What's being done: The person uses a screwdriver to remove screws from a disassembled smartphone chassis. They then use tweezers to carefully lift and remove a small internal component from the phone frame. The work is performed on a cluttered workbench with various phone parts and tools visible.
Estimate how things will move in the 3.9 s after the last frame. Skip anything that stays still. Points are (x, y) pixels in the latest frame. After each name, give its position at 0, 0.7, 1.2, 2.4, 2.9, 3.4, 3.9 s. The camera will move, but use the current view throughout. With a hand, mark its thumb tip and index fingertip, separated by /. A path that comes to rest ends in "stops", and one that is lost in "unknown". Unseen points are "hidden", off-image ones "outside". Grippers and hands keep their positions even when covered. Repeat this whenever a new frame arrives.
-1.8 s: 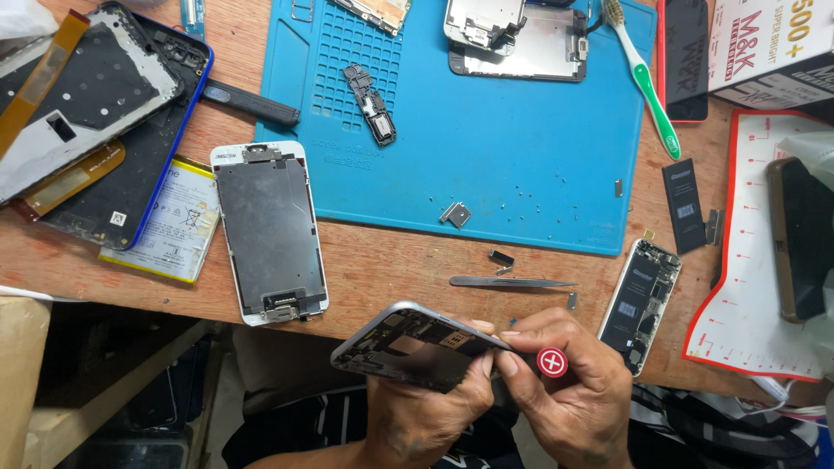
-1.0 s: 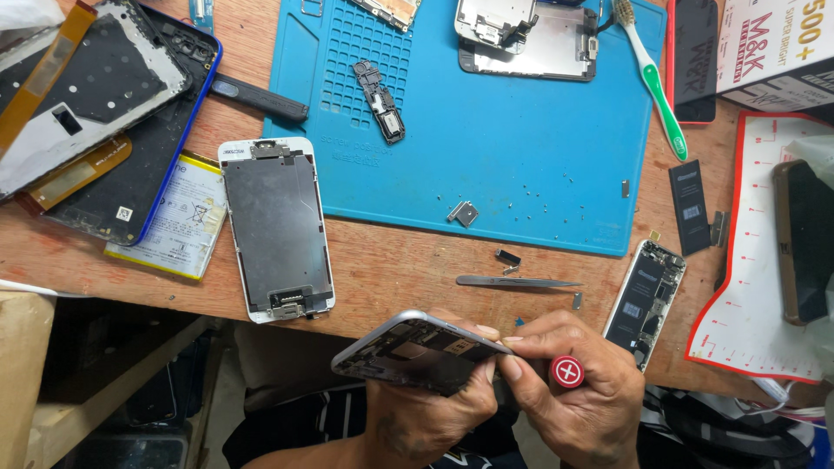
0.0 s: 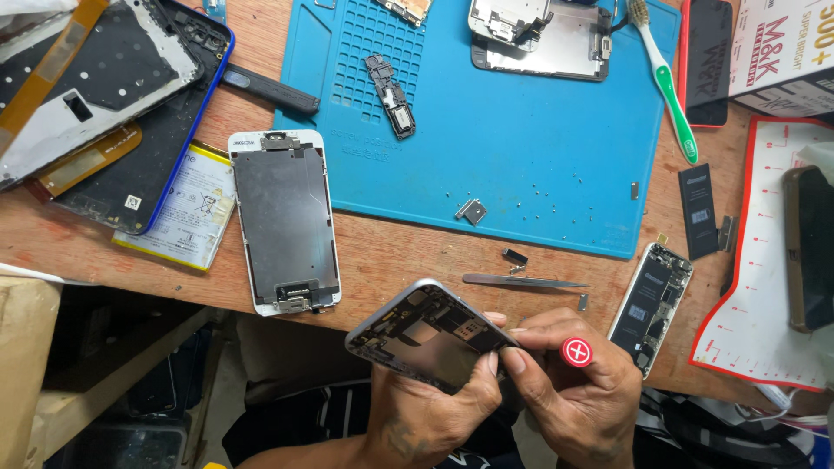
silver screwdriver with red cap: (569, 358) (564, 360) (562, 359) (563, 364) (564, 369) (562, 364) (555, 367)

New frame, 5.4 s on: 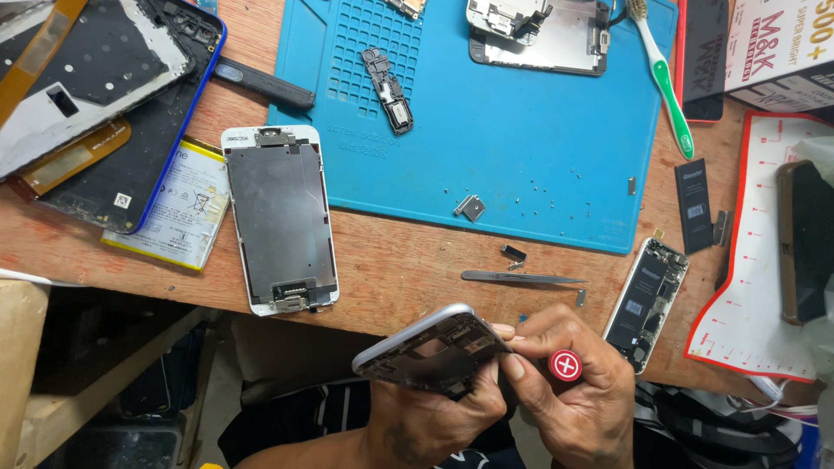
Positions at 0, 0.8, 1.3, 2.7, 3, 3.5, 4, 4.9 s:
open silver smartphone chassis: (433, 352) (426, 325) (427, 325) (445, 318) (454, 320) (468, 322) (476, 298) (462, 294)
silver screwdriver with red cap: (559, 369) (566, 378) (562, 376) (552, 344) (538, 342) (529, 339) (541, 336) (540, 340)
left hand: (498, 355)/(494, 342) (496, 360)/(501, 336) (495, 357)/(501, 330) (489, 384)/(505, 331) (486, 386)/(495, 311) (491, 382)/(501, 334) (488, 364)/(487, 327) (486, 359)/(492, 327)
right hand: (509, 359)/(513, 351) (510, 359)/(514, 352) (510, 360)/(513, 350) (508, 352)/(511, 342) (508, 359)/(504, 351) (512, 358)/(509, 350) (511, 349)/(505, 335) (509, 351)/(501, 335)

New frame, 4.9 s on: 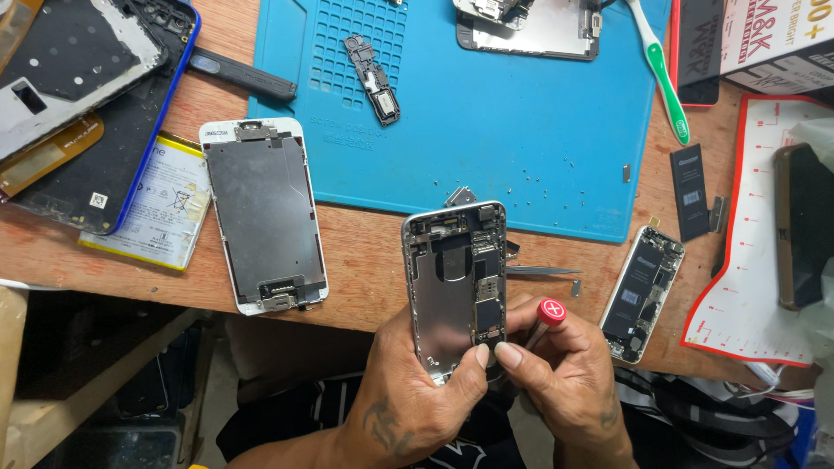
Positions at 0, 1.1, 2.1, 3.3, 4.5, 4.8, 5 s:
open silver smartphone chassis: (456, 289) (443, 289) (448, 280) (442, 280) (455, 282) stops
left hand: (482, 356)/(487, 323) (489, 346)/(486, 335) (490, 336)/(482, 315) (484, 334)/(487, 321) (472, 344)/(477, 321) stops
right hand: (505, 346)/(497, 329) (502, 364)/(493, 324) (503, 333)/(491, 316) (532, 338)/(517, 306) (504, 330)/(504, 319) stops

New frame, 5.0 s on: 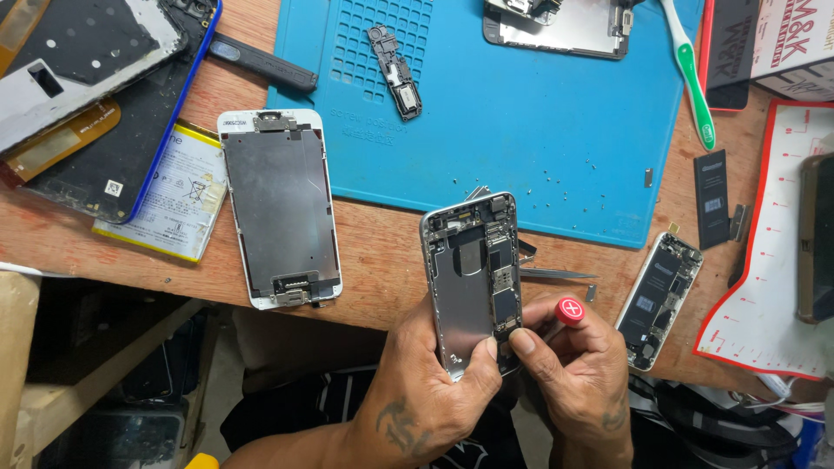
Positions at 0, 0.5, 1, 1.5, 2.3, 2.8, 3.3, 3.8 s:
open silver smartphone chassis: (473, 284) (476, 288) (479, 289) (478, 289) (460, 278) (431, 203) (417, 190) (411, 194)
silver screwdriver with red cap: (553, 331) (553, 335) (553, 336) (553, 336) (578, 340) (741, 362) (704, 244) (680, 234)
left hand: (489, 349)/(496, 314) (492, 352)/(502, 312) (492, 350)/(507, 315) (497, 363)/(507, 329) (496, 343)/(492, 336) (481, 274)/(479, 260) (469, 259)/(470, 252) (464, 260)/(462, 250)
right hand: (517, 333)/(519, 322) (515, 337)/(518, 325) (517, 339)/(520, 327) (515, 340)/(516, 329) (582, 339)/(547, 316) (736, 357)/(748, 350) (670, 232)/(776, 227) (657, 228)/(746, 222)

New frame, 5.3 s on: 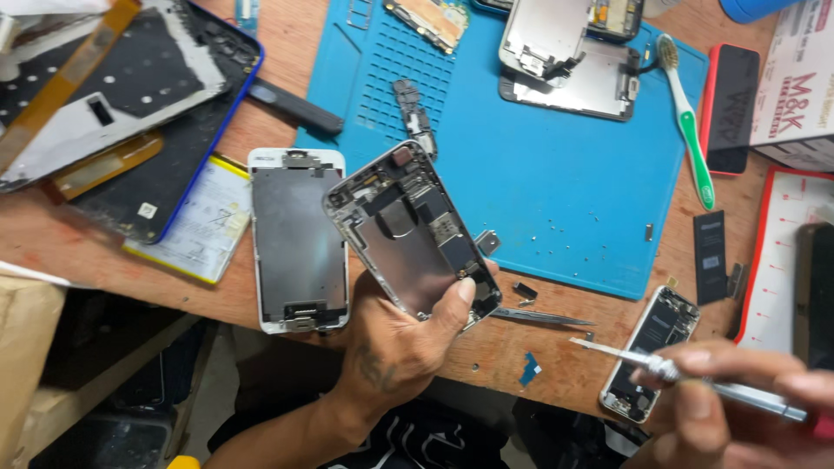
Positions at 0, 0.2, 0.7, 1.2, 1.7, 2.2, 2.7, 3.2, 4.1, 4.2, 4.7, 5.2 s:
silver screwdriver with red cap: (704, 383) (633, 385) (598, 371) (595, 368) (590, 385) (582, 389) (579, 389) (577, 390) (562, 391) (555, 394) (558, 395) (547, 396)
left hand: (467, 292)/(482, 274) (471, 293)/(477, 283) (471, 295)/(479, 288) (470, 292)/(478, 294) (470, 293)/(476, 292) (469, 292)/(474, 296) (468, 291)/(473, 290) (470, 292)/(475, 296) (468, 291)/(471, 296) (467, 287)/(470, 295) (468, 287)/(472, 286) (470, 289)/(474, 285)
right hand: (683, 364)/(763, 353) (619, 383)/(697, 374) (589, 368)/(667, 363) (583, 367)/(664, 363) (577, 384)/(655, 399) (563, 384)/(642, 413) (563, 383)/(641, 415) (561, 389)/(634, 416) (550, 379)/(603, 357) (549, 385)/(591, 366) (550, 399)/(597, 383) (531, 397)/(591, 398)

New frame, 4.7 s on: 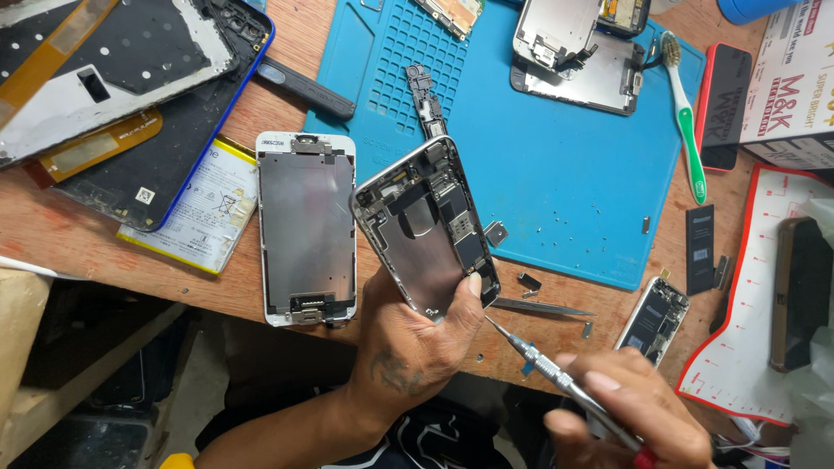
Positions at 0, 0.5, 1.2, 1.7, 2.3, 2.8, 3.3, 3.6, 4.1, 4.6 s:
open silver smartphone chassis: (426, 229) (423, 227) (415, 231) (415, 225) (420, 229) (416, 226) (405, 220) (395, 217) (398, 217) (403, 216)
silver screwdriver with red cap: (568, 386) (559, 387) (678, 361) (664, 298) (648, 281) (653, 293) (608, 332) (562, 320) (583, 301) (571, 311)
left hand: (479, 279)/(482, 278) (480, 281)/(484, 277) (475, 293)/(480, 273) (479, 296)/(462, 266) (484, 291)/(499, 269) (478, 278)/(506, 257) (465, 268)/(491, 242) (452, 258)/(487, 242) (459, 264)/(490, 246) (461, 263)/(492, 250)
right hand: (559, 389)/(608, 373) (541, 388)/(606, 389) (660, 349)/(751, 370) (644, 294)/(710, 303) (629, 277)/(692, 282) (639, 293)/(701, 301) (608, 337)/(652, 335) (560, 328)/(604, 322) (589, 310)/(631, 304) (578, 318)/(620, 307)

